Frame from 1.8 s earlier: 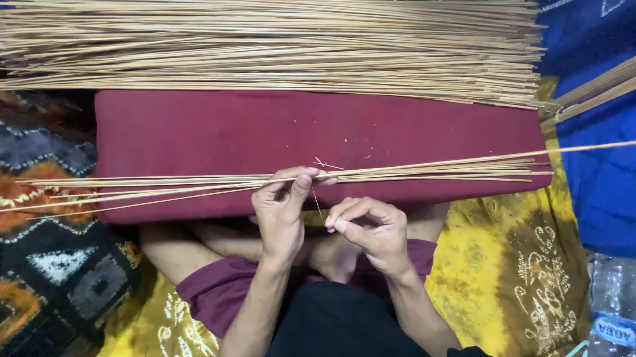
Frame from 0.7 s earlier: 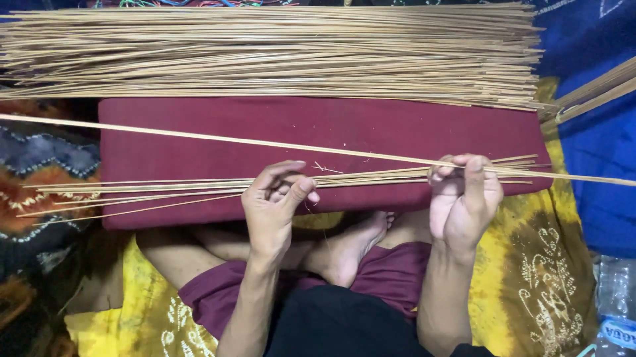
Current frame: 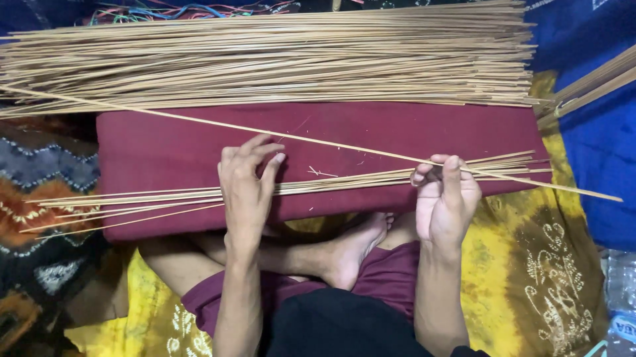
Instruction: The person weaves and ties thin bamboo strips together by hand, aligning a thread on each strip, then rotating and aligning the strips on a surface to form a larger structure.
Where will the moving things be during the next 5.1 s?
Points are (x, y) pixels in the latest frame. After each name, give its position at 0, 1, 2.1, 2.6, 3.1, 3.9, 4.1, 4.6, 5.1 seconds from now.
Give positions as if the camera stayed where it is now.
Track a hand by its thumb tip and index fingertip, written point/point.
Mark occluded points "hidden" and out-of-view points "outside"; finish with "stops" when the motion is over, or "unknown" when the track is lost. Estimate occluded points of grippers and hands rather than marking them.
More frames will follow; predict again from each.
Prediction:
thin bamboo strip: (293, 137) (295, 194) (294, 193) (294, 197) (291, 201) (287, 195) (292, 189) (296, 187) (283, 190)
left hand: (282, 153)/(282, 149) (329, 191)/(302, 194) (329, 196)/(310, 188) (326, 199)/(306, 188) (325, 196)/(311, 184) (339, 209)/(319, 187) (333, 206)/(328, 193) (323, 196)/(321, 198) (320, 197)/(318, 201)
right hand: (458, 161)/(437, 158) (406, 187)/(390, 193) (402, 187)/(388, 193) (402, 192)/(388, 199) (405, 191)/(390, 196) (409, 191)/(394, 196) (413, 191)/(398, 195) (401, 200)/(387, 201) (408, 193)/(392, 196)

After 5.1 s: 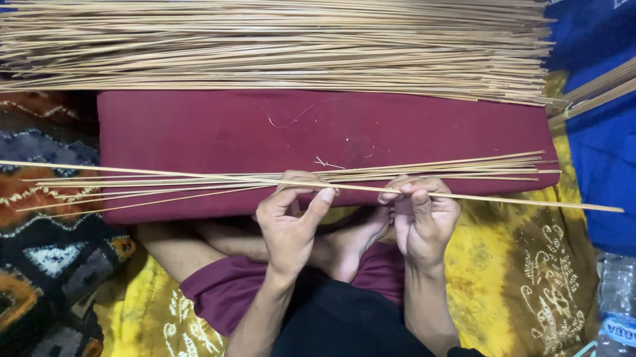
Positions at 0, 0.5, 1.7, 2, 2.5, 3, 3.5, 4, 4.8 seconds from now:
thin bamboo strip: (293, 182) (283, 183) (295, 181) (305, 180) (291, 175) (283, 186) (281, 190) (271, 205) (268, 205)
left hand: (332, 191)/(330, 195) (352, 194)/(340, 169) (337, 194)/(335, 192) (328, 189)/(327, 193) (296, 182)/(299, 183) (336, 183)/(341, 183) (322, 183)/(313, 184) (341, 198)/(339, 196) (327, 191)/(325, 193)
right hand: (422, 191)/(404, 193) (426, 186)/(406, 190) (418, 192)/(402, 196) (401, 199)/(390, 201) (420, 190)/(404, 191) (403, 186)/(388, 189) (376, 199)/(380, 187) (404, 178)/(393, 195) (350, 200)/(358, 197)

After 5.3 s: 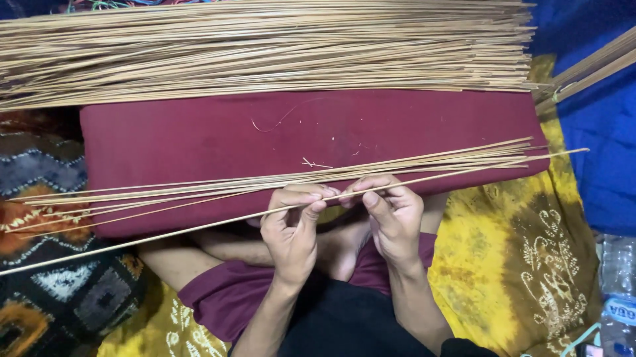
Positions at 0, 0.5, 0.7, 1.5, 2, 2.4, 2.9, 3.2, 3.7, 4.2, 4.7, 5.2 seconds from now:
thin bamboo strip: (273, 210) (286, 208) (276, 213) (283, 208) (305, 197) (310, 200) (312, 183) (311, 176) (309, 179) (314, 185) (314, 185) (329, 188)
left hand: (324, 197)/(321, 200) (323, 197)/(320, 202) (325, 197)/(322, 202) (327, 197)/(323, 199) (330, 194)/(322, 194) (337, 200)/(327, 182) (320, 169)/(308, 161) (340, 188)/(328, 164) (343, 186)/(339, 179) (339, 191)/(336, 184) (337, 192)/(335, 189) (328, 194)/(327, 200)
right hand: (365, 193)/(355, 189) (347, 203)/(348, 194) (356, 193)/(348, 190) (347, 209)/(343, 215) (378, 195)/(365, 185) (393, 190)/(379, 194) (420, 180)/(404, 182) (412, 182)/(398, 182) (403, 184)/(390, 185) (392, 191)/(379, 191) (391, 193)/(378, 194) (374, 202)/(365, 199)

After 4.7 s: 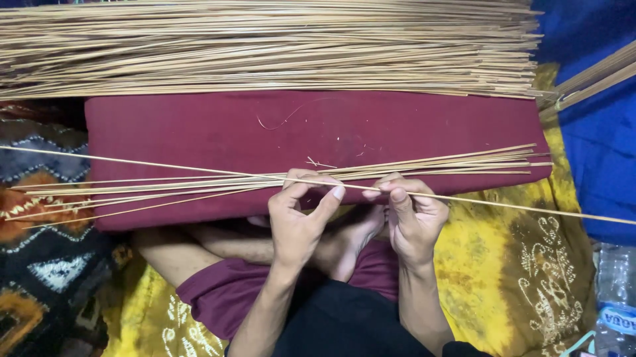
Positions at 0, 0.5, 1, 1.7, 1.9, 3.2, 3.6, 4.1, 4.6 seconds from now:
thin bamboo strip: (318, 182) (333, 185) (335, 186) (317, 182) (317, 187) (318, 188) (318, 190) (312, 193) (302, 190)
left hand: (341, 190)/(339, 187) (332, 191)/(331, 198) (326, 186)/(325, 190) (320, 192)/(316, 172) (313, 186)/(316, 175) (319, 184)/(326, 185) (311, 182)/(318, 185) (315, 184)/(321, 187) (308, 182)/(312, 183)
right hand: (396, 192)/(382, 192) (379, 201)/(369, 197) (367, 202)/(359, 196) (397, 189)/(383, 189) (419, 179)/(403, 182) (380, 184)/(371, 176) (349, 193)/(352, 190) (348, 200)/(349, 190) (366, 187)/(358, 187)

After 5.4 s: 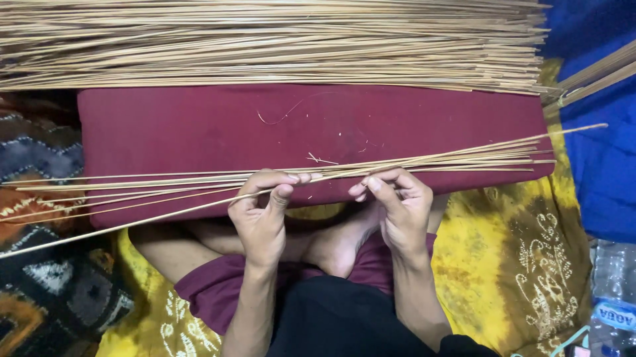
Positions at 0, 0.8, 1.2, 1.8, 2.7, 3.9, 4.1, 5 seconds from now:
thin bamboo strip: (288, 186) (307, 185) (303, 194) (304, 198) (314, 170) (311, 191) (302, 197) (268, 195)
left hand: (295, 181)/(302, 182) (296, 186)/(303, 185) (317, 195)/(320, 194) (323, 198)/(326, 195) (272, 178)/(298, 175) (299, 184)/(318, 196) (316, 191)/(331, 202) (319, 188)/(301, 177)
right hand: (371, 179)/(366, 181) (358, 183)/(343, 181) (363, 180)/(357, 181) (359, 184)/(358, 184) (363, 134)/(361, 143) (354, 194)/(342, 188) (360, 179)/(359, 194) (383, 184)/(374, 192)

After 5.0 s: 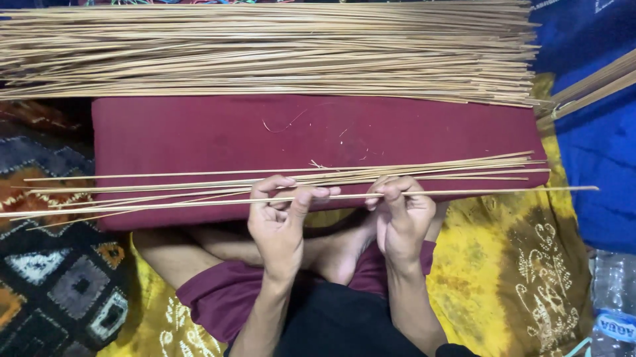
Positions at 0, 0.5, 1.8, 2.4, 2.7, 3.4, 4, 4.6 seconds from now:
thin bamboo strip: (268, 200) (255, 202) (189, 206) (189, 204) (176, 218) (134, 230) (121, 229) (117, 215)
left hand: (318, 193)/(300, 182) (314, 189)/(295, 186) (303, 191)/(293, 184) (306, 190)/(306, 189) (324, 197)/(323, 194) (337, 198)/(336, 194) (333, 203)/(334, 202) (317, 196)/(311, 194)
right hand: (379, 189)/(371, 197) (384, 183)/(370, 196) (394, 184)/(385, 193) (389, 188)/(380, 198) (380, 192)/(370, 200) (397, 189)/(381, 199) (398, 195)/(382, 199) (386, 200)/(375, 193)

